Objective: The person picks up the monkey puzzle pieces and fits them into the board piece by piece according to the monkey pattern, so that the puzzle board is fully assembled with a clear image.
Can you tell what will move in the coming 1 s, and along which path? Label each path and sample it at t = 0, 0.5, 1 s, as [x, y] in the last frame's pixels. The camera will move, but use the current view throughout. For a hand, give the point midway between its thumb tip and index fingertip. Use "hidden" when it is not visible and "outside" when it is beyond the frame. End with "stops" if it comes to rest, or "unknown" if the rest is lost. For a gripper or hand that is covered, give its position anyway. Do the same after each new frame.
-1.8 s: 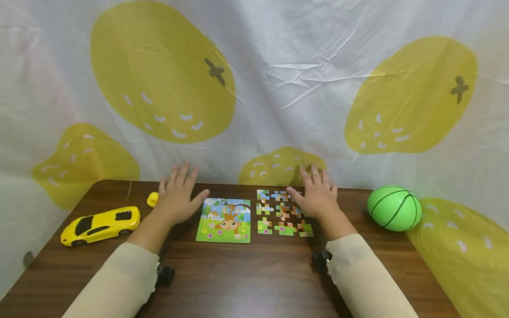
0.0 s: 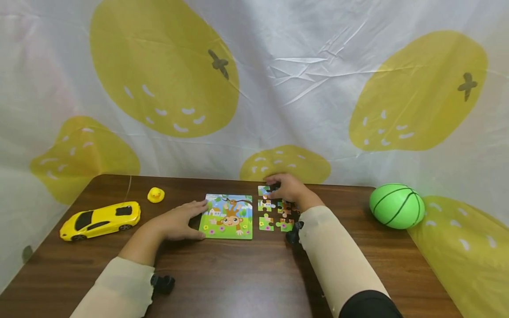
sky and leaves corner puzzle piece: [264, 191] [262, 188] [247, 185]
right hand: [268, 186] [265, 185] [251, 184]

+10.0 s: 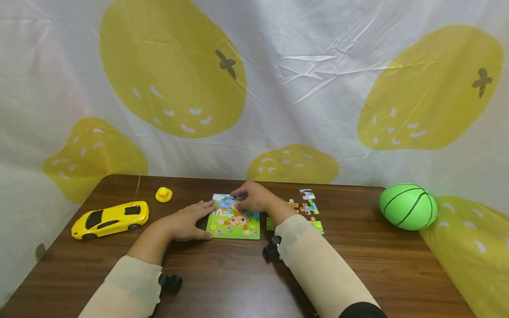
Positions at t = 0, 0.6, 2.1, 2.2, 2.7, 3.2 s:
right hand: [237, 198] [237, 198] [235, 200] [235, 199] [235, 199] [259, 186]

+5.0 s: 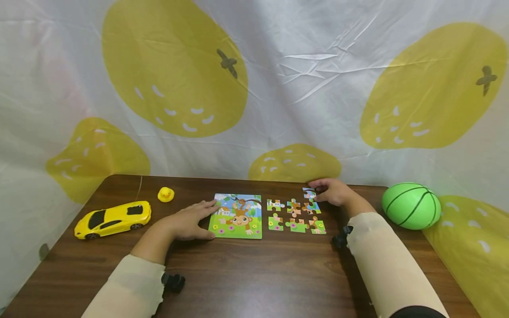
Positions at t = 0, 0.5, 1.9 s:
dark branch corner puzzle piece: [309, 193] [308, 193] [254, 196]
right hand: [311, 191] [309, 190] [258, 197]

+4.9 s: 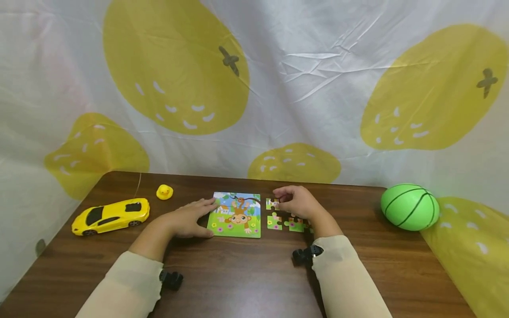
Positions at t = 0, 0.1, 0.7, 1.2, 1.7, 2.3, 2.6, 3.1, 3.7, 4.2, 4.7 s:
white house puzzle piece: [273, 204] [273, 204] [273, 204] [274, 202] [258, 203] [223, 206] [222, 207] stops
right hand: [276, 197] [276, 198] [276, 200] [276, 198] [261, 197] [232, 201] [228, 203] [227, 209] stops

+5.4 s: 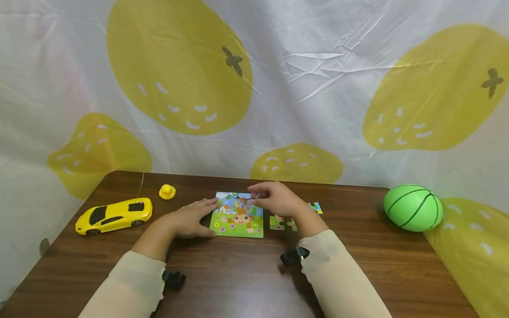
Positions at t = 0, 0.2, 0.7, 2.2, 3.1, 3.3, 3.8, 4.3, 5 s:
monkey body center puzzle piece: [297, 207] [297, 207] [297, 207] [296, 207] [295, 205] [295, 204] [287, 200] [260, 206] [241, 208]
right hand: [253, 194] [266, 192] [289, 194] [298, 202] [297, 198] [297, 196] [290, 192] [262, 195] [243, 201]

